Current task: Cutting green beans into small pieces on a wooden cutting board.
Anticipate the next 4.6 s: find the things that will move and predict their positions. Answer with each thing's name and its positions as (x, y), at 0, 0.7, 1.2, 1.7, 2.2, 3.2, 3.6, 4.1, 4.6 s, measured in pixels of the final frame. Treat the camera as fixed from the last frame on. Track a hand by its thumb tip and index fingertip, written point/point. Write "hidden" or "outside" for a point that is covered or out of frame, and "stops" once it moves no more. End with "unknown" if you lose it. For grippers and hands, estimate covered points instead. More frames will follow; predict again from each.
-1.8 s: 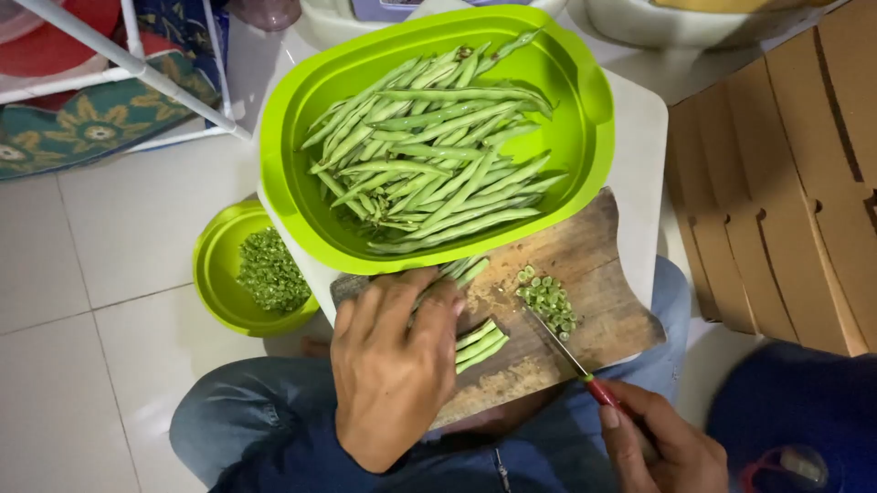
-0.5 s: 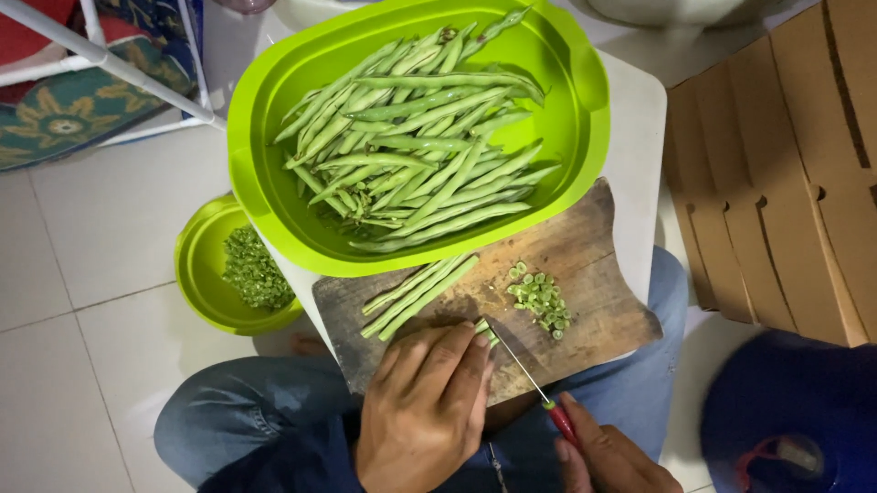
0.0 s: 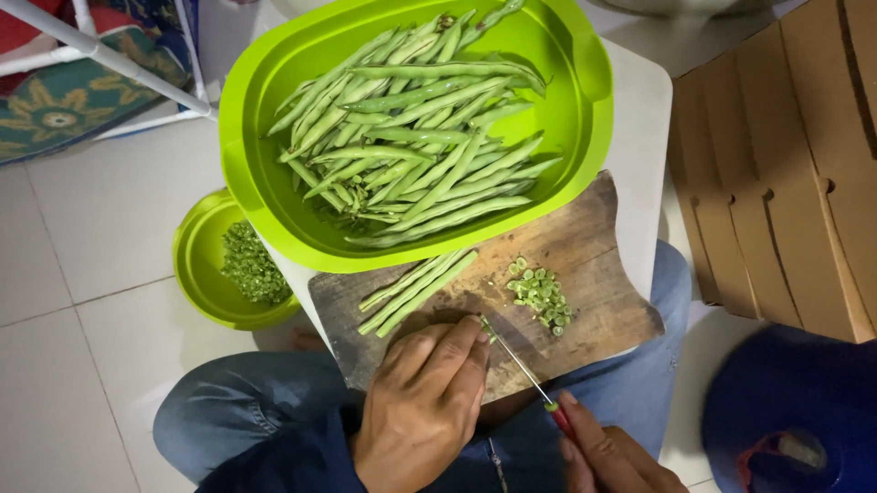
small red-handled knife: (545, 398) (522, 366) (544, 390) (541, 391) (523, 370) (523, 367) (539, 399) (523, 378) (535, 398)
right hand: (575, 436)/(566, 402) (543, 411)/(538, 370) (570, 426)/(561, 393) (562, 429)/(563, 395) (543, 413)/(539, 377) (544, 411)/(538, 377) (558, 444)/(555, 400) (542, 422)/(539, 386) (560, 434)/(553, 401)

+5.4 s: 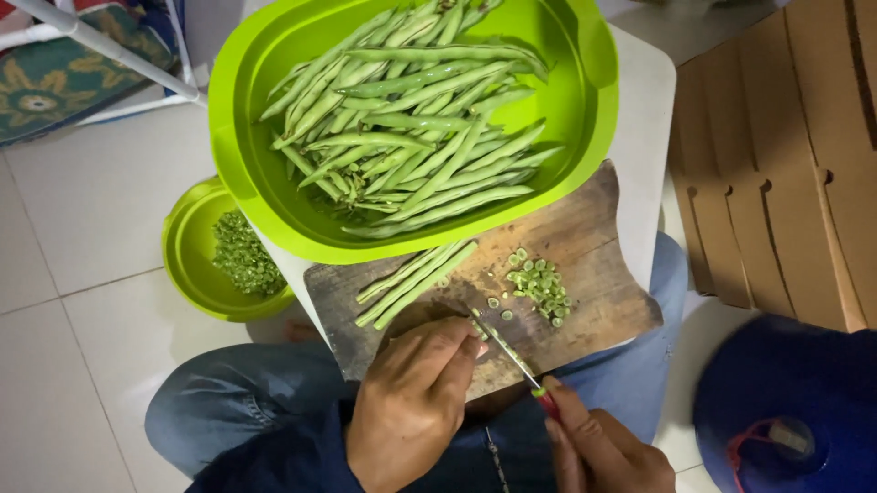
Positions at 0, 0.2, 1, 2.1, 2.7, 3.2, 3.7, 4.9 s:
small red-handled knife: (534, 386) (536, 395) (518, 367) (528, 386) (510, 361) (535, 378) (535, 371) (553, 388)
right hand: (556, 425)/(554, 393) (560, 429)/(553, 397) (539, 410)/(535, 371) (550, 424)/(546, 390) (535, 410)/(527, 368) (567, 419)/(554, 379) (562, 414)/(557, 377) (573, 420)/(572, 392)

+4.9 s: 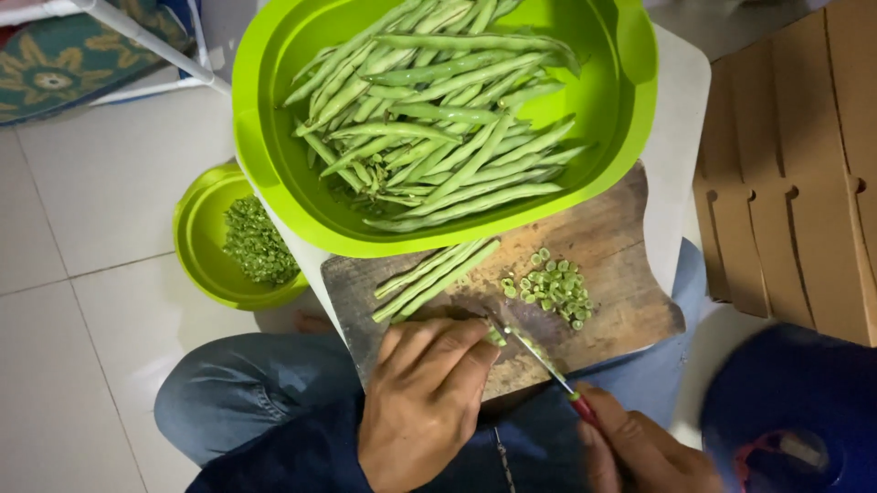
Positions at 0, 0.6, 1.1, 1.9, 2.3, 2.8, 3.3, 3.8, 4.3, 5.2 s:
small red-handled knife: (567, 390) (535, 383) (562, 356) (524, 367) (561, 366) (550, 393) (557, 347) (556, 338) (600, 327) (652, 375)
small bunch of green beans: (477, 342) (475, 344) (481, 348) (467, 348) (467, 346) (466, 345) (463, 346) (473, 378) (503, 437) (503, 437)
left hand: (492, 367)/(497, 342) (491, 363)/(494, 341) (489, 361)/(490, 343) (489, 359)/(487, 351) (489, 354)/(484, 346) (490, 358)/(485, 341) (493, 357)/(490, 345) (496, 361)/(492, 347) (573, 396)/(549, 336) (615, 382)/(591, 283)
right hand: (587, 423)/(587, 395) (560, 428)/(555, 387) (581, 400)/(583, 363) (545, 413)/(539, 373) (585, 410)/(582, 370) (575, 431)/(569, 394) (579, 391)/(577, 352) (576, 384)/(577, 342) (621, 380)/(631, 345) (678, 436)/(687, 404)

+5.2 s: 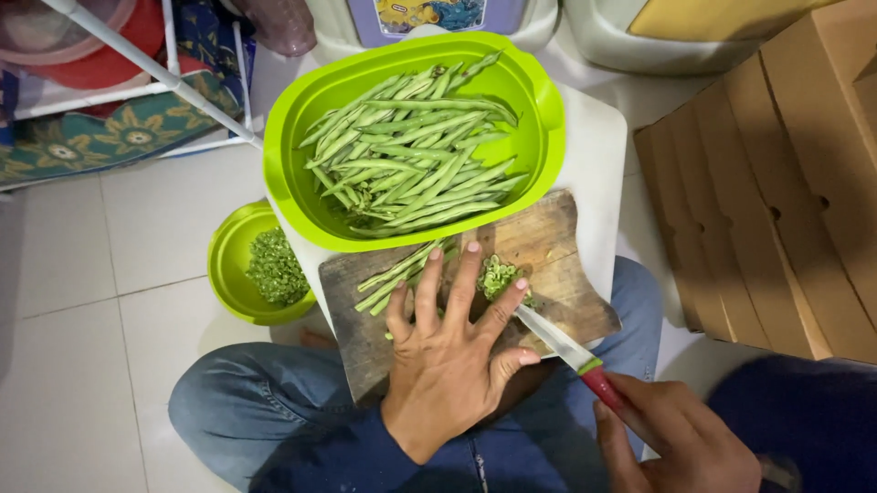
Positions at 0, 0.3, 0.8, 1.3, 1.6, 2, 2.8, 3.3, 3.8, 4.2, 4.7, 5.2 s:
small red-handled knife: (584, 360) (579, 346) (583, 348) (590, 325) (607, 293) (586, 332) (497, 386) (511, 410) (485, 373) (503, 393) (504, 403) (512, 413)
small bunch of green beans: (415, 326) (415, 326) (415, 326) (415, 326) (408, 321) (400, 317) stops
left hand: (539, 351)/(523, 277) (514, 327)/(527, 271) (523, 343)/(517, 277) (523, 346)/(516, 283) (474, 324)/(477, 283) (408, 333)/(401, 310) (426, 343)/(425, 327) (426, 345)/(426, 328) (428, 340)/(426, 327) (428, 343)/(427, 324) (432, 352)/(430, 329) (430, 340)/(424, 329)
right hand: (607, 413)/(610, 381) (606, 391)/(600, 371) (620, 390)/(602, 381) (627, 363)/(604, 361) (626, 331)/(634, 313) (601, 374)/(611, 351) (520, 419)/(517, 389) (527, 439)/(521, 452) (504, 413)/(505, 383) (525, 427)/(518, 399) (521, 440)/(518, 406) (530, 469)/(520, 419)

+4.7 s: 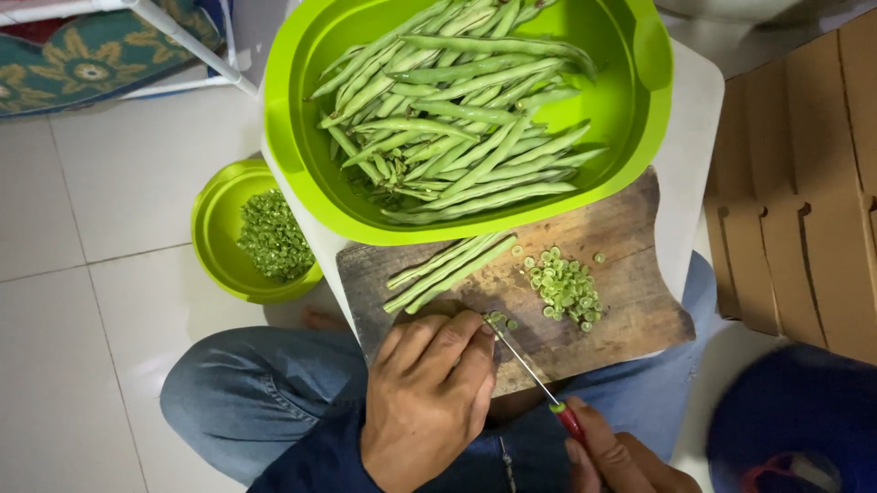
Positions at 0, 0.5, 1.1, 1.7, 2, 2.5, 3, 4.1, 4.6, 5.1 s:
small red-handled knife: (554, 401) (553, 405) (554, 401) (531, 377) (542, 397) (518, 367) (519, 368) (546, 399) (523, 366) (543, 395)
left hand: (493, 361)/(493, 336) (491, 347)/(486, 335) (488, 350)/(489, 331) (483, 352)/(487, 334) (481, 352)/(483, 337) (477, 356)/(482, 339) stops
right hand: (573, 443)/(572, 407) (573, 465)/(566, 414) (576, 442)/(577, 403) (554, 424)/(554, 388) (567, 436)/(566, 400) (538, 416)/(540, 375) (540, 414)/(542, 375) (570, 436)/(563, 402) (545, 412)/(541, 377) (570, 437)/(565, 396)

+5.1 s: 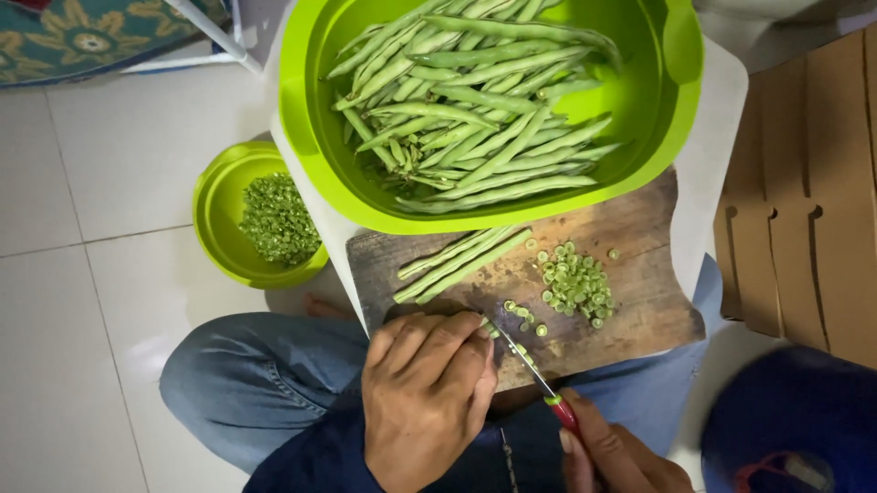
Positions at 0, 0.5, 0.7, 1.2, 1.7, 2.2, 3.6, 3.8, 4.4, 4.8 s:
small red-handled knife: (548, 393) (545, 393) (528, 363) (548, 398) (522, 367) (526, 370) (521, 368) (543, 381) (520, 367) (540, 398)
left hand: (492, 347)/(488, 340) (492, 350)/(490, 336) (489, 350)/(484, 339) (487, 348)/(488, 335) (482, 354)/(484, 345) (481, 357)/(483, 336) (481, 359)/(480, 338) (481, 350)/(478, 336) (478, 357)/(480, 336) (473, 352)/(479, 337)
right hand: (574, 436)/(571, 395) (569, 442)/(565, 397) (547, 413)/(547, 369) (572, 438)/(571, 403) (543, 414)/(545, 376) (546, 415)/(549, 374) (542, 415)/(538, 375) (564, 429)/(569, 391) (542, 414)/(542, 376) (566, 444)/(562, 403)

